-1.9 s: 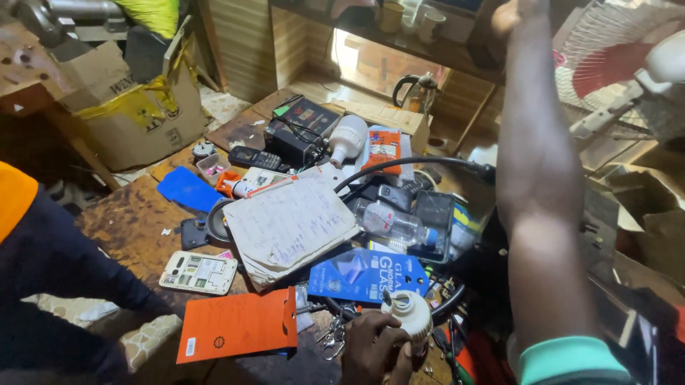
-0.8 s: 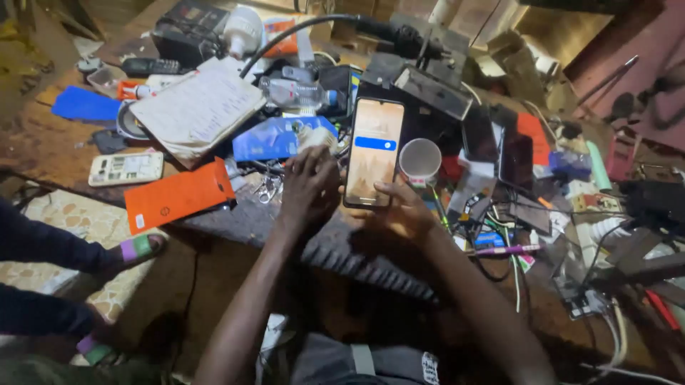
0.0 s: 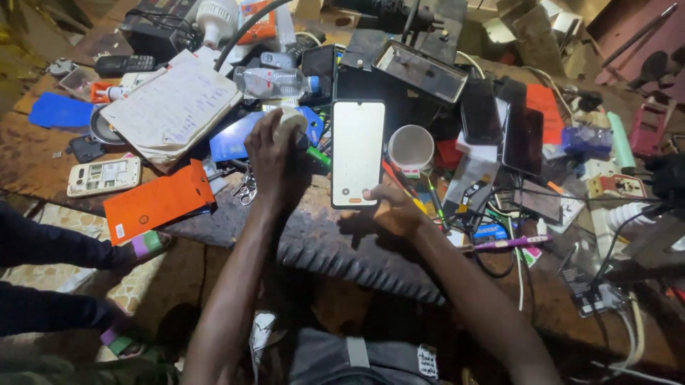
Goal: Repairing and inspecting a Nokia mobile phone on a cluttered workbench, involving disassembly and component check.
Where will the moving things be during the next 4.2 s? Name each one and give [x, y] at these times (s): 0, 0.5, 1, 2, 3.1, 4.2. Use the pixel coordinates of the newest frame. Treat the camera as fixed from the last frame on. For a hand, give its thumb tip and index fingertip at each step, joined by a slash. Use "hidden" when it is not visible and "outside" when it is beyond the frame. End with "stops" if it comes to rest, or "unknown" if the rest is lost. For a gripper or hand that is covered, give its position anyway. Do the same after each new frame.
grey smartphone: [358, 153] [351, 157] [350, 157] [346, 158] stops
left hand: [305, 151]/[298, 130] [298, 149]/[292, 112] [304, 164]/[325, 154] [332, 163]/[335, 124] [318, 154]/[331, 121] [322, 153]/[332, 121]
right hand: [362, 195]/[350, 168] [363, 210]/[343, 182] [363, 188]/[355, 184] [348, 214]/[347, 177] [361, 188]/[344, 171] [351, 187]/[344, 170]

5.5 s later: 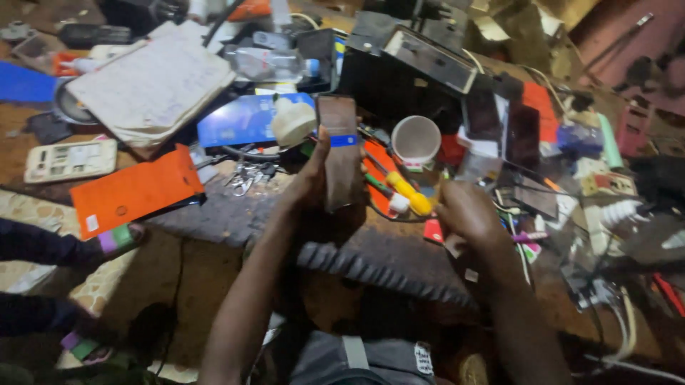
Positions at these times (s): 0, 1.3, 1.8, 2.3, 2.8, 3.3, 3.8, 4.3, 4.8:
grey smartphone: [341, 151] [338, 149] [330, 141] [333, 140] stops
thin green and black precision screwdriver: hidden hidden [464, 220] hidden hidden hidden [453, 206] stops
left hand: [323, 140]/[362, 149] [306, 129]/[360, 146] [281, 117]/[352, 112] [302, 121]/[356, 109] [315, 124]/[362, 131] [310, 122]/[366, 130] [309, 130]/[358, 139] [311, 126]/[361, 135] [310, 121]/[361, 133]
right hand: [436, 207]/[445, 204] [453, 209]/[458, 199] [463, 216]/[460, 199] [457, 212]/[455, 198] [459, 211]/[456, 199] [457, 217]/[453, 205] [456, 202]/[460, 197] [450, 211]/[443, 197] [427, 324]/[415, 338]

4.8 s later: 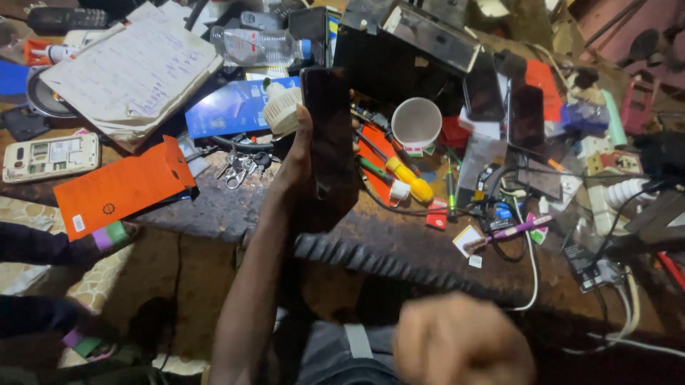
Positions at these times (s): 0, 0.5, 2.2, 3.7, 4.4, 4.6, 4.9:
grey smartphone: [327, 133] [328, 133] [325, 177] [322, 222] stops
left hand: [297, 110]/[353, 120] [296, 118]/[362, 131] [353, 177]/[333, 142] [352, 215]/[304, 186] stops
right hand: [429, 335]/[416, 345] outside unknown

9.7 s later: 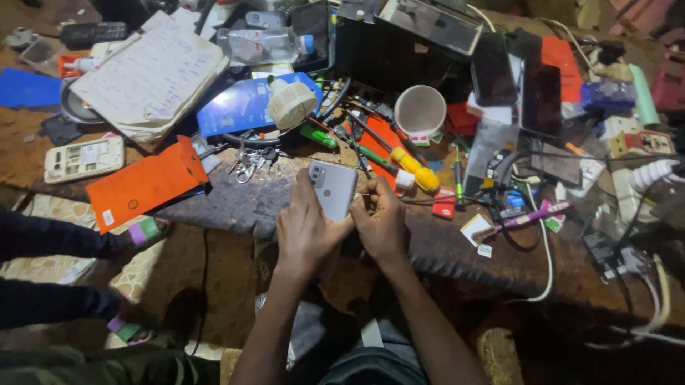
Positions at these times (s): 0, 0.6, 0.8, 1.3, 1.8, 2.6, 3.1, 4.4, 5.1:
grey smartphone: [330, 211] [328, 211] [328, 212] [329, 210] [326, 207] [327, 211] [329, 211] [311, 214] [316, 218]
left hand: [359, 211]/[305, 171] [358, 207]/[309, 172] [356, 206]/[309, 173] [356, 204]/[310, 177] [354, 203]/[308, 176] [354, 205]/[310, 177] [357, 207]/[309, 176] [338, 217]/[297, 174] [339, 215]/[303, 175]
right hand: [360, 197]/[360, 193] [358, 193]/[358, 194] [361, 192]/[360, 193] [360, 191]/[360, 186] [351, 198]/[351, 187] [350, 191]/[352, 187] [354, 193]/[354, 189] [354, 184]/[350, 187] [355, 193]/[353, 191]

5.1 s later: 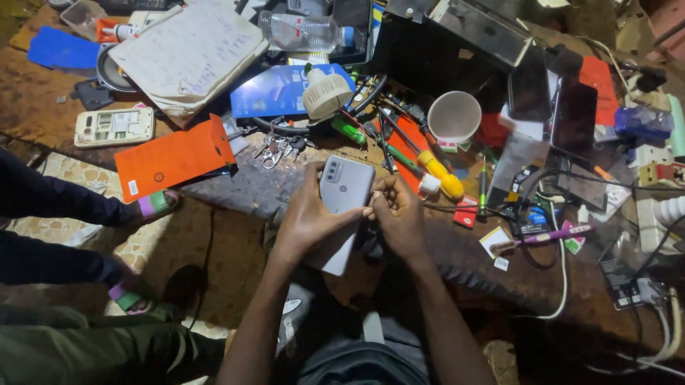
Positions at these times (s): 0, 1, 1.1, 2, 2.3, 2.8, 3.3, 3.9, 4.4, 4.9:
right hand: [379, 191]/[376, 188] [378, 189]/[375, 188] [378, 191]/[376, 189] [378, 191]/[376, 191] [378, 190]/[376, 188] [379, 190]/[376, 189] [379, 189]/[376, 188] [376, 182]/[371, 194] [379, 188]/[375, 197] [398, 187]/[392, 198]

